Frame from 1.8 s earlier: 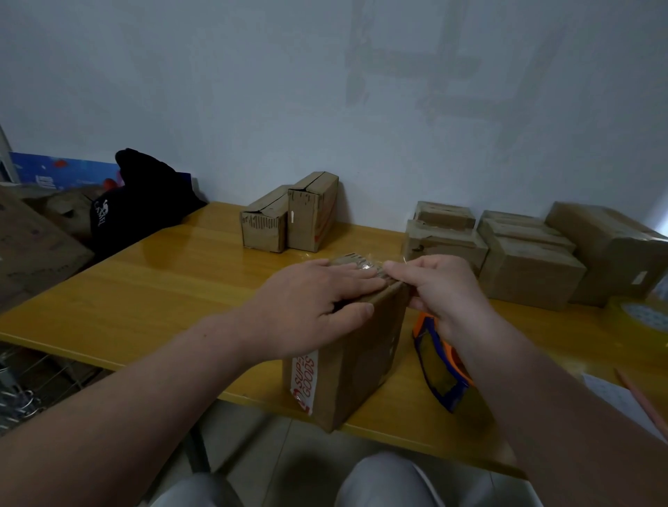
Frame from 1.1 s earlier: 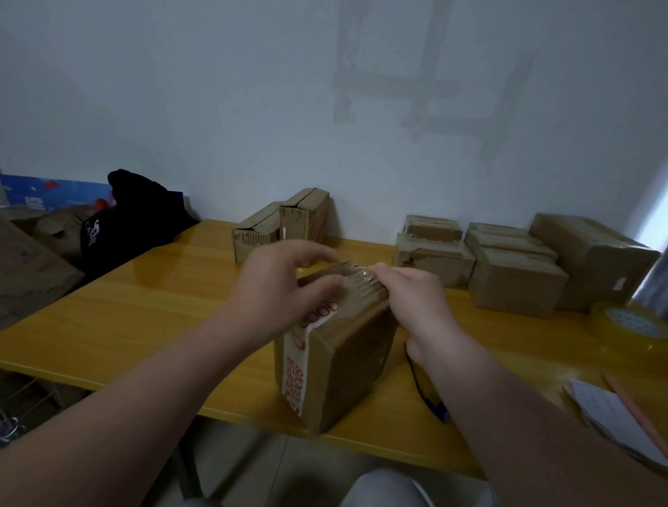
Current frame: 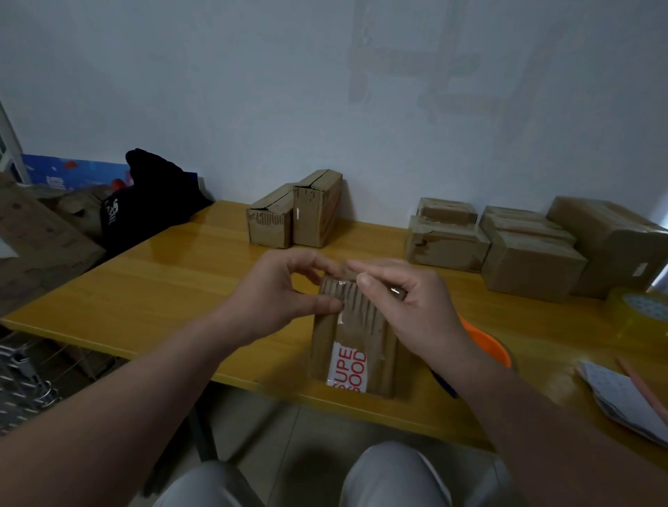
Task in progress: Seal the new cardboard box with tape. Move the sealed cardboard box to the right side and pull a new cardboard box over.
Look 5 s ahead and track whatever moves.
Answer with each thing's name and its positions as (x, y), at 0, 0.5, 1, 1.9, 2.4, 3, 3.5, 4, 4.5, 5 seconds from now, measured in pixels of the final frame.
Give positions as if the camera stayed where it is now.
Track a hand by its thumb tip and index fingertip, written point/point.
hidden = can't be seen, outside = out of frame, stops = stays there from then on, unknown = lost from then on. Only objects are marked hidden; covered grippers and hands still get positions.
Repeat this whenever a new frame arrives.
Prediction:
cardboard box with red-and-white label: (355, 332) (348, 338) (326, 331) (314, 365) (310, 385) (350, 328) (378, 203) (440, 221) (443, 213) (445, 205)
left hand: (341, 307)/(343, 276) (335, 319)/(333, 326) (295, 275)/(328, 279) (305, 280)/(332, 276) (300, 275)/(332, 274) (283, 247)/(311, 256) (309, 227)/(310, 225) (349, 217)/(350, 213) (330, 201)/(325, 186) (332, 209)/(320, 189)
right hand: (358, 275)/(347, 256) (357, 377)/(347, 257) (346, 403)/(319, 311) (337, 401)/(314, 304) (347, 416)/(308, 330) (312, 287)/(375, 260) (358, 233)/(378, 164) (448, 259)/(417, 210) (427, 256)/(415, 226) (425, 253)/(413, 230)

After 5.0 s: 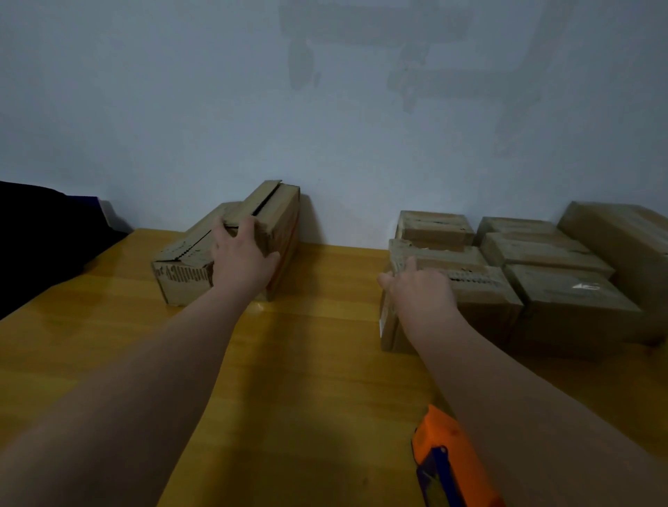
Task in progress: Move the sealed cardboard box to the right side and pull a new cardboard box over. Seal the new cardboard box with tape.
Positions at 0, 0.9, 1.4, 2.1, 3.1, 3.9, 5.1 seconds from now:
cardboard box with red Chinese print and stripe: (266, 232) (286, 398) (291, 500) outside outside outside outside
orange and blue tape dispenser: (452, 467) (474, 464) (472, 407) (378, 295) (381, 325) (408, 344) (403, 341)
left hand: (277, 252)/(256, 223) (221, 414)/(219, 344) (191, 492)/(204, 443) (209, 451)/(264, 409) (196, 336)/(205, 342) (212, 394)/(207, 429) (241, 471)/(258, 420)
right hand: (415, 312)/(395, 276) (438, 437)/(466, 420) (516, 480)/(497, 418) (398, 410)/(375, 277) (414, 444)/(342, 308) (396, 396)/(332, 334) (393, 388)/(334, 329)

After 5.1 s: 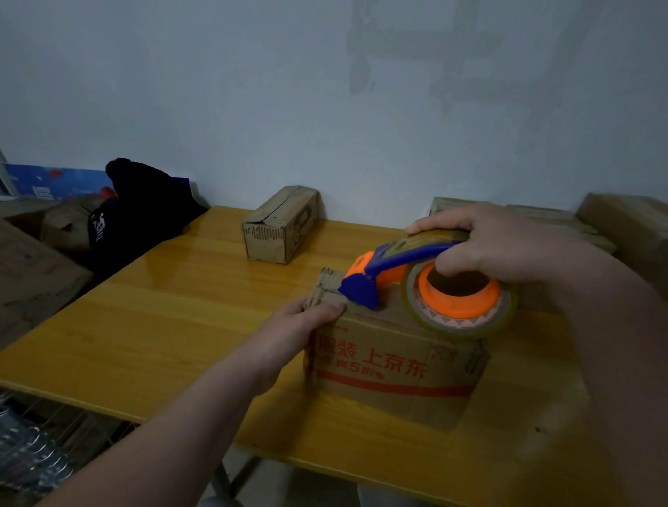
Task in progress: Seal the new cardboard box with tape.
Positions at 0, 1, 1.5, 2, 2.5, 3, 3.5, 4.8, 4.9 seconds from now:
cardboard box with red Chinese print and stripe: (394, 355) (399, 362) (404, 363) (401, 362) (405, 365) (397, 364) (360, 346) (349, 340) (350, 339)
orange and blue tape dispenser: (433, 280) (438, 280) (439, 278) (487, 286) (489, 296) (478, 291) (441, 286) (451, 307) (469, 310)
left hand: (343, 307)/(341, 302) (384, 318)/(380, 285) (386, 311)/(385, 287) (382, 315)/(363, 260) (379, 318)/(344, 260) (408, 348)/(384, 271) (356, 331)/(352, 263) (370, 333)/(369, 265) (366, 334)/(366, 264)
right hand: (430, 266)/(399, 232) (434, 267)/(412, 222) (431, 269)/(418, 214) (497, 279)/(467, 230) (491, 283)/(469, 236) (475, 277)/(458, 230) (440, 280)/(427, 229) (462, 321)/(452, 258) (484, 316)/(471, 257)

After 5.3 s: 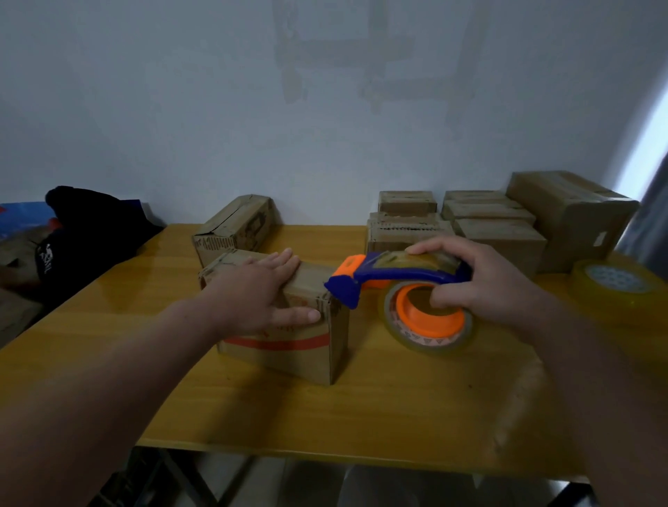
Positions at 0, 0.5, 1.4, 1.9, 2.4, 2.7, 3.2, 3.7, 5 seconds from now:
cardboard box with red Chinese print and stripe: (279, 321) (266, 316) (260, 312) (257, 310) (258, 309) (289, 306) (295, 305) (303, 298) (301, 296)
orange and blue tape dispenser: (407, 295) (389, 300) (447, 315) (372, 313) (382, 343) (398, 310) (395, 331) (403, 297) (389, 287)
left hand: (318, 312)/(301, 250) (329, 310)/(326, 253) (314, 312)/(316, 254) (316, 272)/(318, 250) (321, 288)/(321, 253) (308, 305)/(340, 271) (335, 313)/(330, 249) (304, 334)/(340, 259) (248, 260)/(249, 275)
right hand: (422, 301)/(403, 254) (403, 310)/(387, 261) (458, 322)/(434, 270) (368, 308)/(352, 278) (370, 326)/(368, 316) (384, 294)/(403, 261) (382, 319)/(410, 293) (407, 305)/(424, 268) (408, 297)/(366, 235)

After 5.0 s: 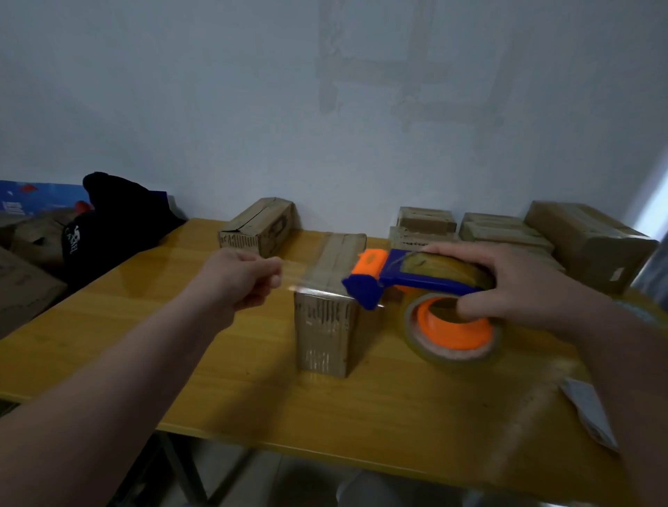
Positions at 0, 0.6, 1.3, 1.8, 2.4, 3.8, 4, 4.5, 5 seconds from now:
orange and blue tape dispenser: (430, 298) (432, 307) (415, 326) (388, 334) (430, 344) (426, 388) (419, 393) (417, 341) (402, 343)
left hand: (286, 260)/(286, 274) (287, 277)/(288, 294) (299, 299)/(302, 316) (309, 318)/(315, 274) (317, 311)/(348, 269) (325, 309)/(352, 273) (322, 307)/(350, 273) (323, 312)/(337, 286) (318, 321)/(339, 290)
right hand: (448, 309)/(411, 247) (445, 323)/(412, 266) (428, 345)/(408, 285) (405, 348)/(389, 287) (427, 350)/(411, 284) (405, 362)/(385, 320) (402, 377)/(389, 329) (421, 354)/(413, 303) (337, 344)/(351, 283)

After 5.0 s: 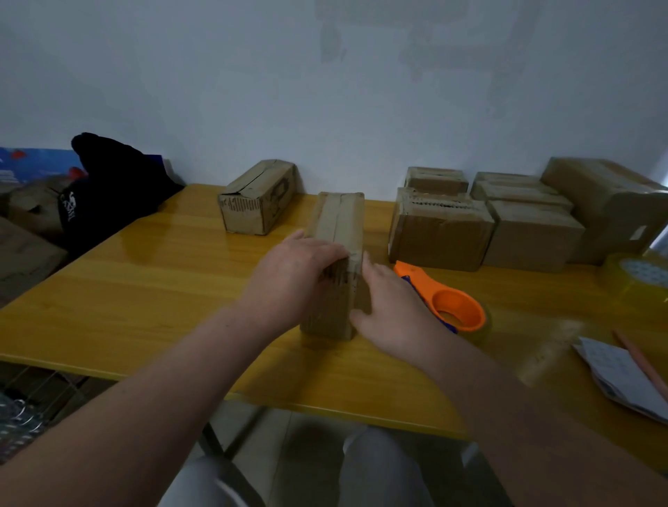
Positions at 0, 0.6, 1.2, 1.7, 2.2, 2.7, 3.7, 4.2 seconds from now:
cardboard box with red Chinese print and stripe: (334, 264) (319, 262) (307, 260) (308, 253) (323, 252) (326, 265) (320, 287) (323, 286)
left hand: (325, 281)/(346, 250) (319, 200)/(331, 199) (328, 169)/(326, 169) (313, 201)/(288, 167) (313, 217)/(286, 162) (302, 235)/(292, 192) (249, 230)/(300, 247) (266, 230)/(308, 248)
right hand: (345, 305)/(358, 242) (351, 233)/(343, 195) (339, 202)/(337, 186) (326, 169)/(344, 192) (324, 153)/(320, 177) (308, 178)/(297, 179) (308, 324)/(288, 261) (329, 337)/(296, 275)

